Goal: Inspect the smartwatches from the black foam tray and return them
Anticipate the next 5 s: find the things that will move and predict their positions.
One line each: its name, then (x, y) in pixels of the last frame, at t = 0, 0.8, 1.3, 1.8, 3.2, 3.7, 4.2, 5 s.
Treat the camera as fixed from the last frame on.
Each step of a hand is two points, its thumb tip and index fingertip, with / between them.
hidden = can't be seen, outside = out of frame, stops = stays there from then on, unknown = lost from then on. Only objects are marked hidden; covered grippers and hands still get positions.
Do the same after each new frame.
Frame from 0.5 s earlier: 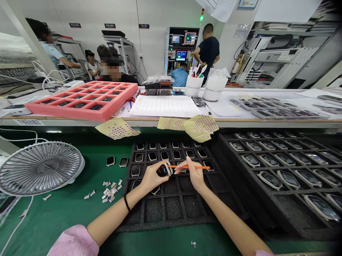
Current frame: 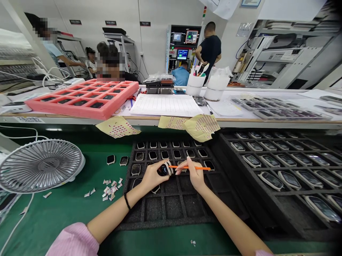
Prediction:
orange pry stick: (190, 168) (183, 168) (184, 169) (185, 169) (186, 169) (93, 171) (89, 179) (89, 179)
left hand: (166, 175)/(169, 159) (167, 175)/(173, 162) (167, 176)/(174, 163) (168, 176)/(173, 163) (171, 173)/(176, 163) (91, 175)/(91, 179) (138, 150)/(141, 147) (152, 153)/(156, 147)
right hand: (188, 158)/(177, 170) (170, 171)/(178, 169) (170, 172)/(179, 170) (172, 170)/(180, 170) (181, 162)/(177, 167) (184, 210)/(178, 189) (162, 234)/(167, 223) (154, 252)/(164, 245)

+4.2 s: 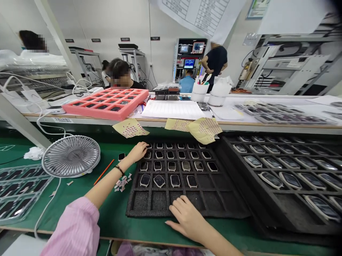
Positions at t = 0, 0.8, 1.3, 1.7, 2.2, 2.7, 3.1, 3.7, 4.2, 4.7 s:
stack of silver smartwatches: hidden (159, 148) (169, 145) (172, 144) (183, 145) (176, 184) (174, 201) (155, 193) (155, 193) (156, 196)
left hand: (146, 149)/(149, 147) (158, 153)/(163, 147) (168, 150)/(171, 145) (173, 150)/(175, 145) (181, 152)/(187, 144) (167, 188)/(184, 173) (171, 209)/(179, 181) (124, 184)/(128, 181) (116, 184)/(121, 181) (118, 187)/(122, 186)
right hand: (167, 222)/(171, 214) (159, 237)/(168, 233) (159, 236)/(167, 232) (158, 235)/(166, 231) (161, 231)/(166, 224) (173, 187)/(174, 169) (171, 190)/(167, 181) (158, 184)/(155, 178) (158, 185)/(156, 179) (159, 188)/(155, 182)

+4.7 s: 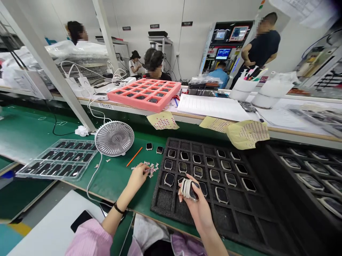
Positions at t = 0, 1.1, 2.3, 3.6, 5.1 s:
stack of silver smartwatches: (189, 189) (188, 182) (188, 194) (179, 188) (179, 192)
left hand: (147, 171)/(150, 172) (173, 181)/(180, 180) (180, 202)/(181, 206) (154, 171)/(153, 171) (171, 194)/(174, 197)
right hand: (193, 183)/(187, 175) (192, 175)/(184, 168) (187, 183)/(177, 180) (182, 179)/(173, 168) (179, 181)/(166, 176)

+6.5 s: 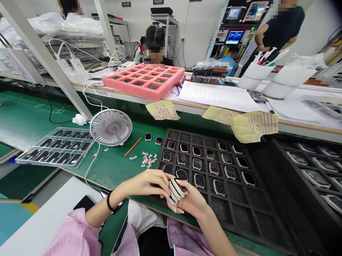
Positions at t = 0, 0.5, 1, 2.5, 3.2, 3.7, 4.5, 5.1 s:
stack of silver smartwatches: (177, 192) (174, 196) (167, 192) (185, 177) (181, 174) (181, 177) (188, 176) (186, 176)
left hand: (168, 196)/(170, 198) (165, 202)/(165, 205) (161, 172)/(155, 171) (174, 180)/(182, 173) (149, 164)/(150, 165) (175, 173)/(177, 168) (180, 186)/(186, 176) (173, 181)/(183, 174)
right hand: (174, 179)/(168, 193) (172, 185)/(157, 188) (170, 181)/(160, 171) (187, 177)/(198, 165) (185, 173)/(191, 160) (183, 177)/(192, 163) (188, 178)/(199, 165) (187, 177)/(195, 162)

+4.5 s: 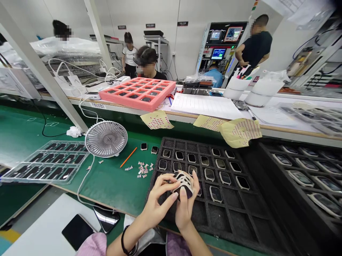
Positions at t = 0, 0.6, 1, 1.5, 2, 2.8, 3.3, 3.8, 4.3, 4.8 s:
stack of silver smartwatches: (184, 184) (182, 184) (184, 182) (182, 181) (178, 185) (187, 174) (185, 175) (185, 180) (180, 183) (179, 183)
silver smartwatch: hidden hidden hidden hidden hidden (161, 171) (165, 178) (167, 181) (172, 183) (171, 183)
left hand: (176, 194)/(182, 184) (170, 190)/(179, 183) (174, 193)/(180, 178) (173, 192)/(179, 179) (171, 187)/(182, 174) (176, 178)/(170, 163) (170, 173)/(174, 167) (177, 191)/(183, 169) (181, 188)/(186, 173) (180, 187)/(183, 174)
right hand: (184, 186)/(194, 173) (183, 185)/(190, 170) (185, 181)/(193, 167) (182, 180)/(190, 164) (171, 189)/(179, 163) (180, 173)/(176, 167) (180, 174)/(175, 168) (179, 183)/(173, 174) (173, 184)/(169, 175) (174, 185)/(171, 175)

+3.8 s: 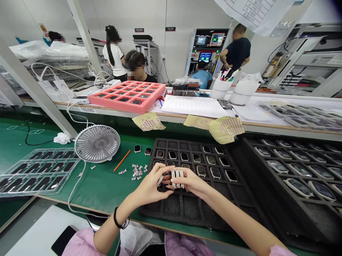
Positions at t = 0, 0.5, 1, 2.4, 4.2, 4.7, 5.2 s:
stack of silver smartwatches: (177, 178) (173, 182) (173, 182) (178, 174) (177, 175) (187, 153) (182, 144)
silver smartwatch: (160, 181) (165, 182) (165, 182) (159, 178) hidden (167, 151) (164, 140)
left hand: (170, 190)/(175, 168) (175, 186)/(178, 171) (173, 186)/(176, 173) (161, 174)/(163, 171) unknown
right hand: (172, 182)/(166, 173) (166, 183)/(162, 175) (168, 184)/(164, 175) (173, 176)/(172, 171) (173, 176)/(171, 171) (183, 153)/(182, 151) (178, 144)/(179, 143)

